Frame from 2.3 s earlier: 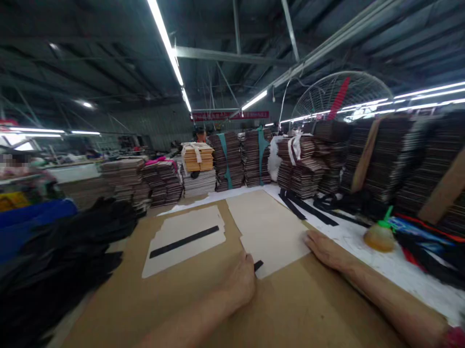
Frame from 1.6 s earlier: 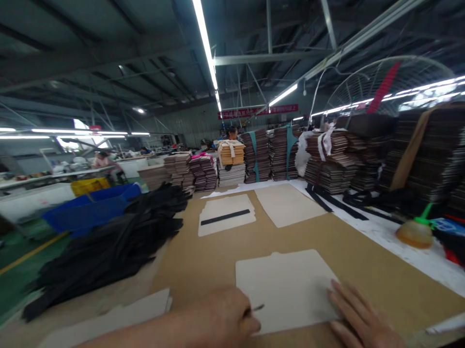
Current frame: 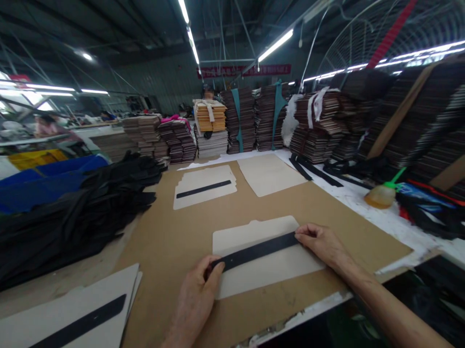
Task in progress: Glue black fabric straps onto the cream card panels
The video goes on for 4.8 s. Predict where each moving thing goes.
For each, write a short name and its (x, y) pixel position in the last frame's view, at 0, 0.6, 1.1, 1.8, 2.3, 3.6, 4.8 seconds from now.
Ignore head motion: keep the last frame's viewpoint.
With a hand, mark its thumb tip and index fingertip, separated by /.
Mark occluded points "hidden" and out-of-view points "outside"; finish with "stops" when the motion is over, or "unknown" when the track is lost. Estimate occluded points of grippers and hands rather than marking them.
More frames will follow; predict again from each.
cream card panel: (263, 254) (263, 254) (263, 254) (263, 254) (263, 254) (263, 254) (257, 268)
black fabric strap: (256, 251) (257, 251) (257, 251) (263, 250) (263, 249) (265, 246) (249, 280)
left hand: (222, 263)/(225, 267) (224, 261)/(224, 259) (224, 261)/(225, 257) (221, 261)/(221, 271) (222, 258)/(217, 267) (220, 263)/(233, 255) (222, 302)/(231, 288)

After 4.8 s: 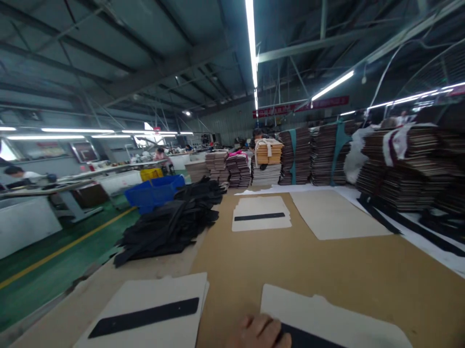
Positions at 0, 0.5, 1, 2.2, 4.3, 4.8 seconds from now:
cream card panel: (327, 327) (284, 244) (262, 201) (264, 225) (246, 226) (246, 226)
black fabric strap: (312, 340) (281, 249) (265, 201) (265, 226) (247, 224) (247, 224)

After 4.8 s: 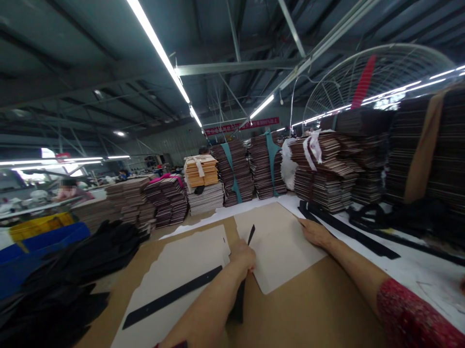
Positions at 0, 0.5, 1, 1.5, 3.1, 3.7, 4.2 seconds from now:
cream card panel: (280, 246) (305, 306) outside hidden hidden hidden hidden
cream card panel: hidden hidden (268, 330) outside outside stops
right hand: (295, 229)/(294, 221) (335, 272)/(323, 257) outside unknown

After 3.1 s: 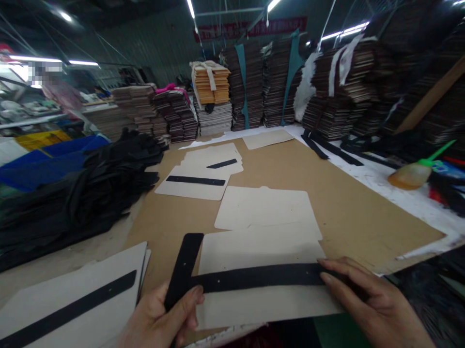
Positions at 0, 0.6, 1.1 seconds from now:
black fabric strap: (258, 276) (255, 262) (253, 262)
right hand: (327, 280)/(320, 266) (313, 258)/(308, 252) (311, 256)/(306, 250)

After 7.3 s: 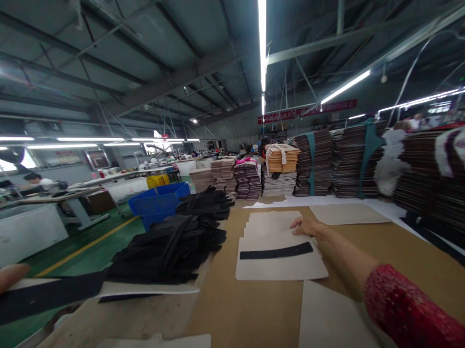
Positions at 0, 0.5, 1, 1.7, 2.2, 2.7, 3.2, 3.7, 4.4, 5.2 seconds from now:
cream card panel: hidden hidden (230, 226) (291, 239) (294, 227) (287, 271) (288, 275) stops
black fabric strap: hidden hidden (234, 228) (295, 244) (293, 220) (288, 266) stops
black fabric strap: hidden hidden (196, 216) (250, 219) (267, 227) (239, 277) (236, 283) outside outside outside
right hand: (290, 231)/(292, 230) (291, 230)/(293, 228) (329, 283)/(326, 281) (331, 292)/(330, 240) (336, 238)/(317, 226) (340, 280)/(320, 268) (353, 302)/(318, 275) outside/(371, 332) outside outside

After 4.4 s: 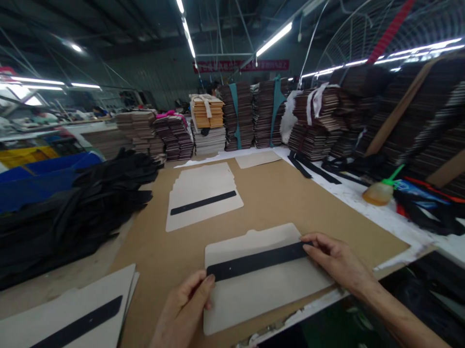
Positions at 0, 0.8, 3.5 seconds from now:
left hand: (214, 276)/(213, 295) (214, 270)/(208, 288) (209, 289)/(216, 269)
right hand: (303, 246)/(301, 244) (300, 248)/(295, 245) (305, 257)/(304, 254)

